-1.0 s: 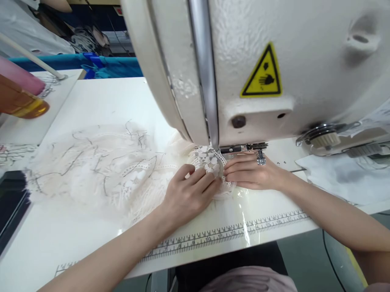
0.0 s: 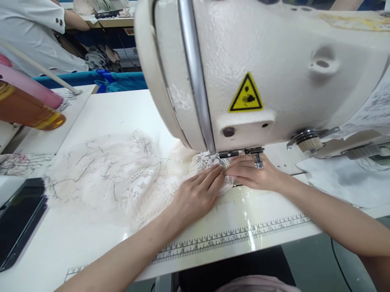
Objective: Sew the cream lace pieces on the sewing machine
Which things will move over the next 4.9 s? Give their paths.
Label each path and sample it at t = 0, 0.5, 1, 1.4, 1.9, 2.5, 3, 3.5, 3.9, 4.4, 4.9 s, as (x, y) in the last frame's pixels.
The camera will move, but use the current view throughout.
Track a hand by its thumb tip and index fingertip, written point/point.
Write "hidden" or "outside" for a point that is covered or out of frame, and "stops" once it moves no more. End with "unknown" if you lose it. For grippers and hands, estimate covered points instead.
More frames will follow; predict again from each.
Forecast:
cream lace piece: (196, 162) (194, 162) (191, 160) (191, 160) (190, 159) (190, 156) (190, 155) (190, 154) (188, 154) (188, 153) (189, 150)
left hand: (220, 185)/(225, 177) (218, 184)/(219, 181) (209, 179)/(216, 172) (214, 177)/(218, 166) (219, 178)/(223, 164) (219, 176)/(223, 163) (214, 175)/(215, 171) (216, 175)/(217, 166) (215, 179)/(219, 162) (217, 178)/(222, 161) (212, 177)/(220, 164)
right hand: (232, 176)/(226, 173) (227, 180)/(222, 181) (226, 173)/(220, 179) (227, 173)/(220, 175) (232, 168)/(223, 170) (230, 164)/(225, 165) (226, 170)/(217, 173) (228, 170)/(222, 175) (232, 167)/(227, 170) (232, 163)/(230, 163) (233, 166)/(224, 168)

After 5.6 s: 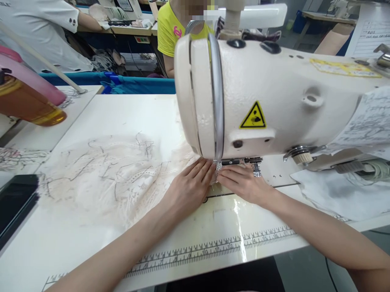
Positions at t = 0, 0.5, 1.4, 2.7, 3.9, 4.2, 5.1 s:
cream lace piece: (190, 152) (191, 153) (189, 154) (189, 152) (198, 162) (200, 166) (200, 166)
cream lace piece: (138, 185) (138, 185) (138, 185) (138, 185) (138, 185) (176, 208) (187, 215)
right hand: (229, 177)/(218, 181) (232, 170)/(223, 173) (233, 171)/(222, 167) (226, 176)/(221, 165) (231, 168)/(233, 165) (231, 169)/(231, 168) (235, 171)/(228, 166)

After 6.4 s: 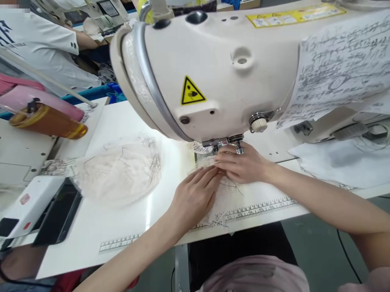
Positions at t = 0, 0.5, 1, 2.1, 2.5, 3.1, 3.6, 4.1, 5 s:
cream lace piece: (216, 193) (209, 185) (206, 182) (204, 176) (200, 170) (202, 162) (201, 161) (203, 159) (197, 156)
left hand: (215, 185)/(223, 175) (214, 169)/(219, 155) (210, 166)/(215, 153) (209, 165)/(216, 153) (192, 202)/(201, 194) (194, 162)/(205, 164) (204, 167)/(214, 155) (202, 170)/(215, 156) (211, 168)/(218, 155)
right hand: (226, 167)/(219, 165) (227, 156)/(222, 159) (224, 156)/(219, 155) (227, 155)/(219, 159) (227, 163)/(217, 162) (222, 161)/(216, 159) (222, 163)/(216, 168) (222, 160)/(219, 166) (225, 157)/(219, 158)

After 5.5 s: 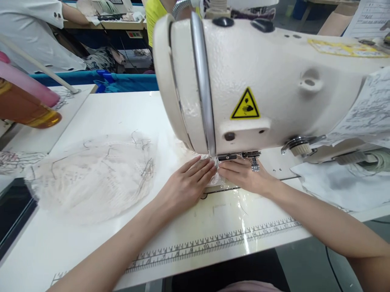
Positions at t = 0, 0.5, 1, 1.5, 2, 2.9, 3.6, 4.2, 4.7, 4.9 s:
cream lace piece: (196, 162) (193, 157) (192, 156) (189, 156) (190, 153) (191, 156) stops
left hand: (207, 180)/(219, 169) (206, 179)/(216, 168) (212, 179)/(215, 165) (213, 179)/(219, 166) (214, 176)/(218, 163) (206, 178)/(211, 176) (212, 188)/(218, 171) (203, 184)/(217, 166) (209, 183)/(217, 164) (212, 182)/(216, 164)
right hand: (229, 171)/(217, 173) (226, 174)/(219, 178) (228, 172)/(220, 176) (233, 167)/(224, 167) (231, 166)/(225, 164) (224, 174)/(219, 177) (221, 190)/(217, 194) (215, 192)/(214, 195) (221, 186)/(217, 190) (224, 182)/(219, 187)

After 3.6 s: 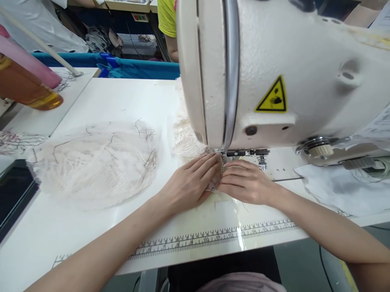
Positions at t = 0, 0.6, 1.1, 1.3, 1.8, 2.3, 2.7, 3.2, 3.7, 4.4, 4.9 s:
cream lace piece: (197, 151) (196, 151) (195, 151) (195, 152) (197, 151) (194, 146) (192, 144) (191, 142) stops
left hand: (215, 183)/(222, 167) (206, 178)/(221, 161) (212, 178)/(221, 160) (216, 177)/(220, 159) (217, 179)/(221, 159) (218, 177)/(225, 170) (214, 172)/(218, 167) (212, 169)/(217, 164) (214, 171)/(220, 159) stops
right hand: (224, 185)/(220, 189) (218, 187)/(217, 190) (224, 181)/(219, 186) (228, 178)/(222, 183) (236, 168)/(232, 173) (232, 172)/(225, 174) (229, 173)/(219, 177) (231, 168)/(221, 172) (232, 164)/(222, 162) unknown

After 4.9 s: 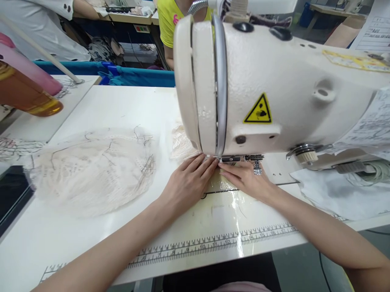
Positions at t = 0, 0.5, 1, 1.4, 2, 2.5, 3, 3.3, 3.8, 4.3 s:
cream lace piece: (94, 171) (94, 171) (94, 171) (94, 171) (96, 171) (97, 177) hidden (118, 283) (198, 211) (195, 206)
left hand: (210, 175)/(218, 162) (211, 174)/(216, 161) (210, 174)/(216, 159) (191, 168)/(191, 161) (138, 177)/(137, 177) (118, 174)/(126, 178) unknown
right hand: (223, 174)/(219, 167) (223, 174)/(218, 164) (225, 170)/(221, 164) (228, 171)/(228, 168) (228, 171)/(228, 170) (231, 171)/(227, 172) (228, 172)/(226, 172) (229, 170)/(221, 170) (229, 166)/(222, 162) unknown

